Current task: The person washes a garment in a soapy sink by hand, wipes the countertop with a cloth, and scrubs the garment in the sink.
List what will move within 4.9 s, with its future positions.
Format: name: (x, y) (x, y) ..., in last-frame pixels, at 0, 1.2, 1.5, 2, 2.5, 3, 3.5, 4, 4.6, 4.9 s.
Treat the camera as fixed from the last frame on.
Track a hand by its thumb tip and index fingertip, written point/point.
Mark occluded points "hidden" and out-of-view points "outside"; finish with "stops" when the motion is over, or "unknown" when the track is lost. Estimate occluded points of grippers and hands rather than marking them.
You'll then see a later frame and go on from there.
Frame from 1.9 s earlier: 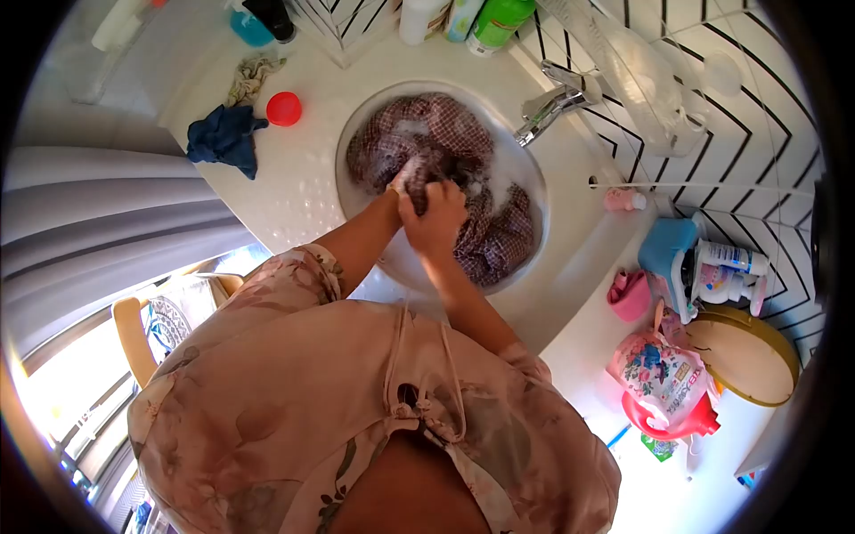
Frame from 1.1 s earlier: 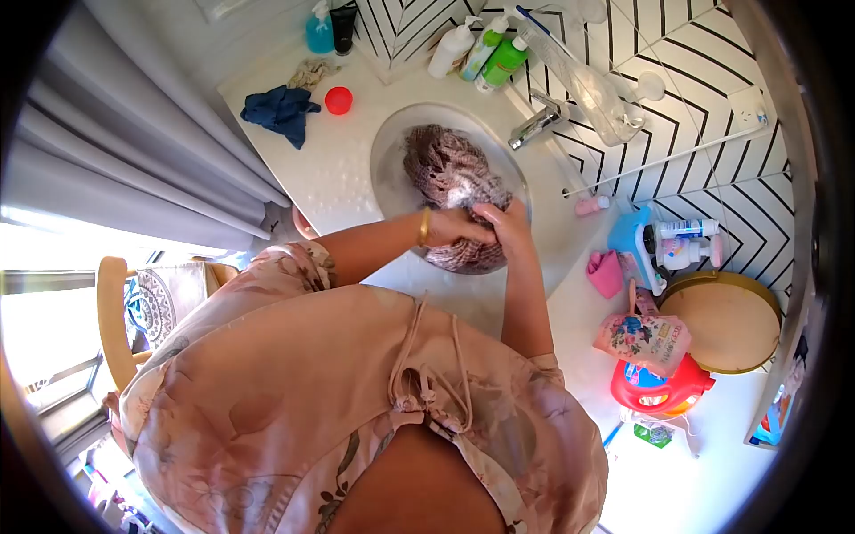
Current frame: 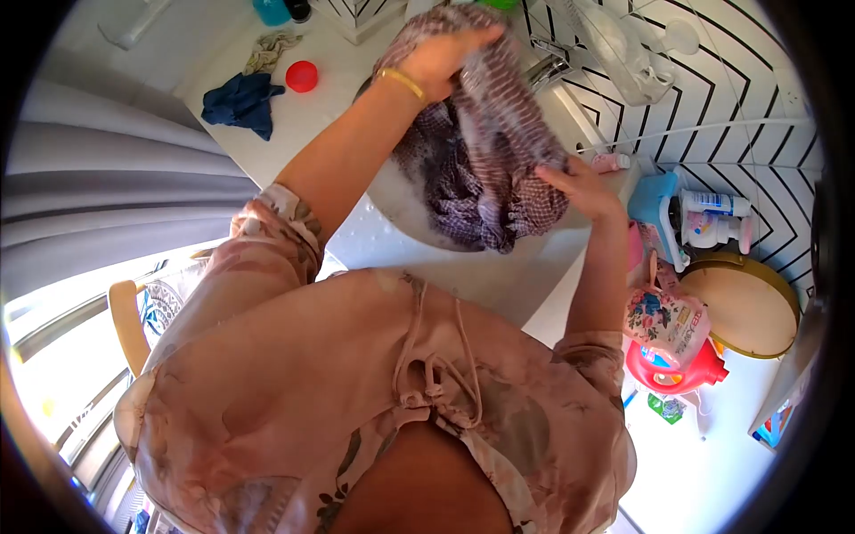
brown checked garment: (478, 133) (449, 133) (441, 137) (441, 146) (433, 134) (432, 145) (439, 160) stops
dark blue cloth: (242, 103) (242, 103) (242, 103) (242, 103) (242, 103) (224, 104) (305, 136) (360, 178) (361, 217) (489, 267)
beige patterned rag: (269, 52) (269, 52) (269, 52) (269, 52) (269, 52) (269, 52) (269, 52) (269, 52) (278, 105) (265, 74)
left hand: (495, 30)/(498, 39) (435, 114)/(448, 115) (426, 115)/(440, 114) (426, 119)/(435, 124) (431, 111)/(447, 113) (290, 88)/(267, 74) (309, 164)/(295, 136) (346, 191)/(335, 162) (267, 116)/(266, 101) (252, 81)/(250, 70)
right hand: (544, 170)/(540, 157) (437, 119)/(454, 110) (441, 117)/(452, 103) (456, 119)/(479, 123) (423, 135)/(443, 120) (460, 154)/(484, 138) (434, 209)/(443, 192) (354, 239)/(370, 182) (338, 266)/(332, 244) (458, 296)/(469, 276)

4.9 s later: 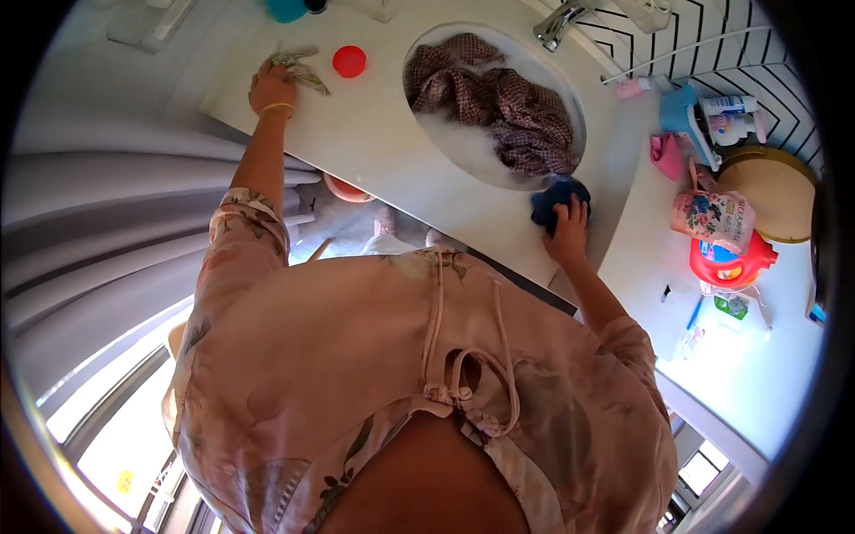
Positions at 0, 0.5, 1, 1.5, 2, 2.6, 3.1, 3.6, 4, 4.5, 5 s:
brown checked garment: (501, 101) (501, 101) (501, 101) (501, 101) (487, 97) (500, 101) (477, 91) (492, 80) (501, 80) (512, 36) (531, 75)
dark blue cloth: (558, 202) (572, 189) (447, 73) (296, 41) stops
beige patterned rag: (297, 68) (276, 60) (255, 68) stops
red plastic cap: (349, 61) (349, 61) (353, 66) (348, 93) (357, 71) (346, 75) stops
left hand: (289, 75)/(282, 65) (300, 78)/(285, 49) (355, 74)/(345, 50) (350, 100)/(338, 76) (376, 78)/(353, 47) (458, 95)/(443, 109) (469, 70)/(450, 103) (508, 79)/(503, 85) (504, 60)/(479, 65) outside (470, 40)/(531, 49)
right hand: (546, 231)/(552, 208) (562, 197)/(577, 187) (421, 67)/(428, 43) (261, 13)/outside (523, 124)/(536, 101) (514, 138)/(529, 121) (492, 98)/(501, 80) (530, 117)/(544, 112) (523, 124)/(536, 112) (532, 76)/(536, 50) (575, 93)/(556, 57)

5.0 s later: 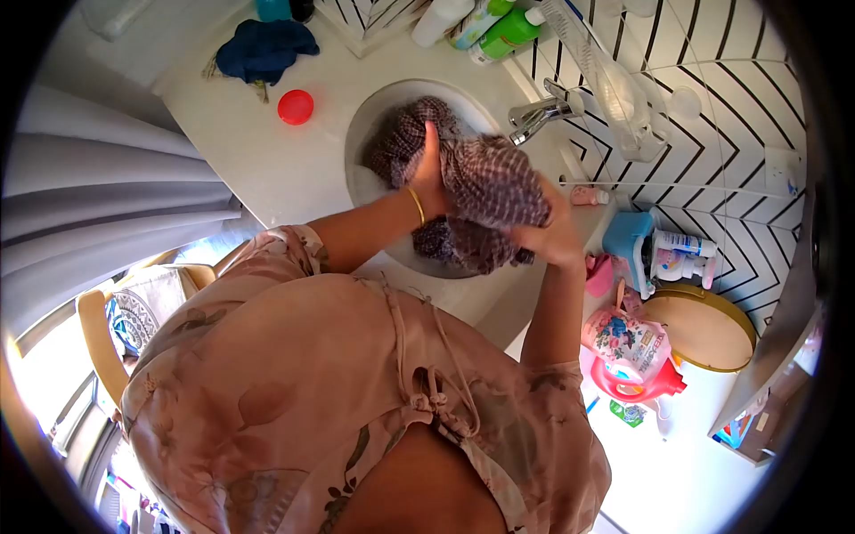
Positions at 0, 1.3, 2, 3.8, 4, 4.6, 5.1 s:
brown checked garment: (474, 184) (444, 162) (436, 165) (459, 159) (445, 157) (435, 162) (460, 160)
left hand: (429, 119)/(492, 145) (430, 146)/(434, 143) (429, 137)/(431, 148) (432, 145)/(438, 140) (427, 131)/(438, 133) (427, 135)/(425, 149) (437, 132)/(446, 139)
right hand: (509, 228)/(510, 176) (456, 142)/(468, 139) (440, 149)/(450, 156) (435, 136)/(447, 139) (447, 134)/(456, 136) (451, 143)/(464, 145) (426, 156)/(436, 154)

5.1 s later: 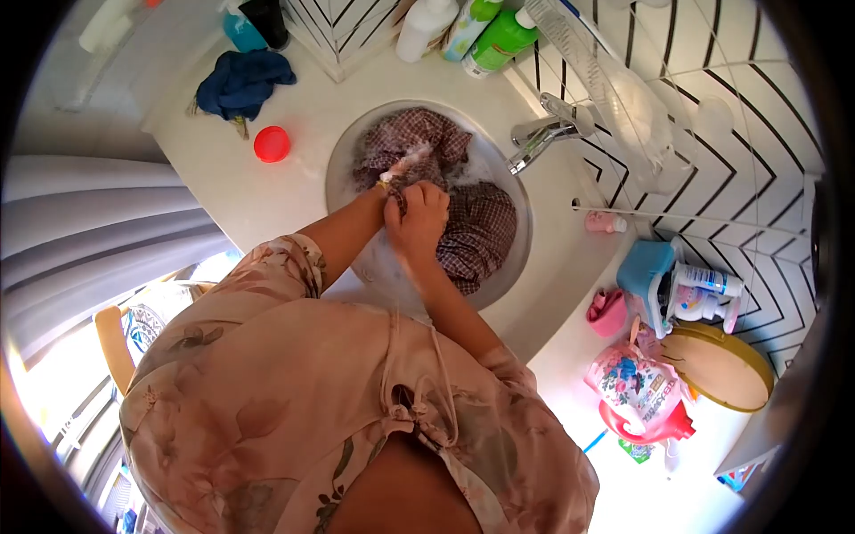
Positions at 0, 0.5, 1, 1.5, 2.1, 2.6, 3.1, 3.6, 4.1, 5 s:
brown checked garment: (448, 194) (423, 208) (436, 275) (449, 244) (427, 215) (449, 207) (425, 222) (427, 211) stops
left hand: (427, 159)/(439, 165) (457, 262)/(447, 242) (381, 195)/(463, 221) (419, 123)/(457, 140) (415, 172)/(419, 180) (411, 154)/(426, 159) (413, 163)/(426, 165) (406, 156)/(416, 167) (413, 163)/(427, 166) (407, 146)/(422, 157)
right hand: (409, 191)/(421, 187) (471, 227)/(451, 227) (468, 311)/(481, 276) (518, 289)/(528, 248) (434, 179)/(445, 171) (409, 177)/(427, 169) (418, 168)/(434, 154) (435, 162)/(439, 164) (435, 157)/(435, 158) (436, 156)/(439, 154)

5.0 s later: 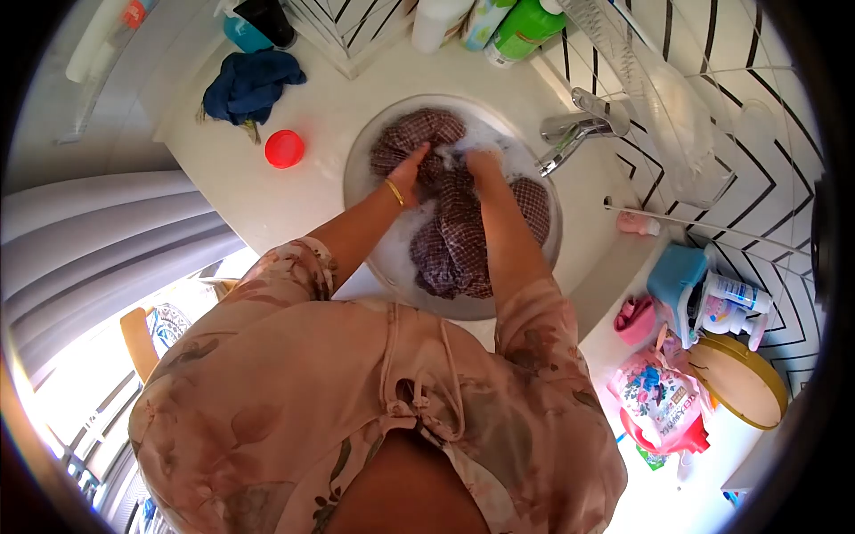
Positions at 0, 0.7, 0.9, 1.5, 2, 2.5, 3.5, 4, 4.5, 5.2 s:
brown checked garment: (454, 207) (463, 218) (454, 211) (473, 208) (450, 232) (462, 222) (454, 215) (449, 206) (455, 202) (478, 208)
left hand: (429, 143)/(445, 154) (422, 159)/(441, 159) (434, 156)/(450, 158) (425, 139)/(444, 146) (422, 152)/(454, 150) (396, 137)/(445, 131) (429, 150)/(432, 161) (436, 154)/(446, 157) (435, 148)/(446, 149) (437, 146)/(453, 150)
right hand: (460, 152)/(463, 149) (397, 191)/(420, 186) (459, 147)/(464, 151) (432, 168)/(445, 170) (482, 214)/(501, 207) (520, 251)/(528, 230) (467, 166)/(475, 161) (468, 150)/(475, 151) (488, 148)/(488, 155) (439, 172)/(452, 174)

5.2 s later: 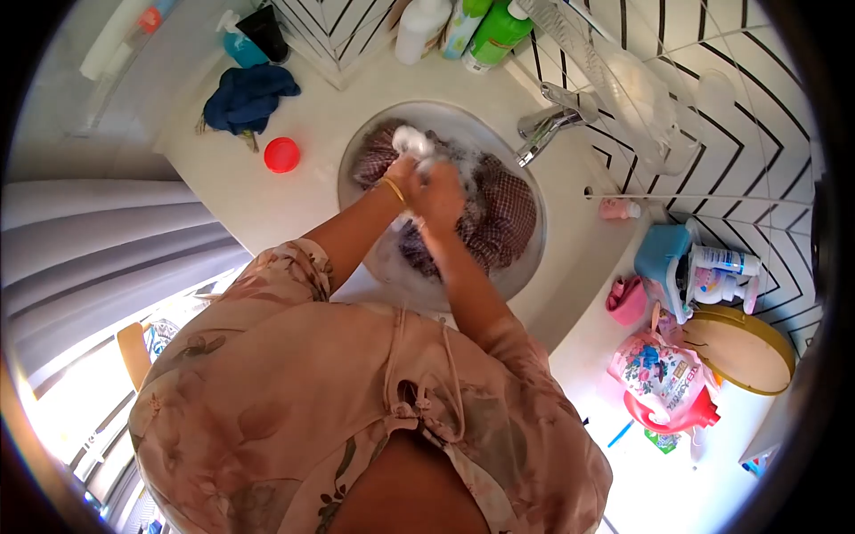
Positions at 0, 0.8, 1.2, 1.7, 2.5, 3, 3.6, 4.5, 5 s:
brown checked garment: (465, 203) (453, 240) (441, 192) (436, 206) (443, 209) (430, 207) (426, 214) (454, 206) (426, 209)
left hand: (423, 148)/(439, 153) (438, 318)/(460, 281) (407, 202)/(394, 176) (418, 128)/(415, 151) (426, 160)/(429, 156) (390, 131)/(405, 136) (417, 135)/(426, 140) (426, 173)/(426, 161) (374, 147)/(390, 152)
right hand: (427, 170)/(438, 172) (492, 196)/(470, 179) (500, 175)/(495, 162) (449, 168)/(470, 155) (422, 152)/(439, 149) (433, 147)/(447, 149) (418, 138)/(433, 138) (396, 171)/(413, 164) (435, 153)/(445, 152)

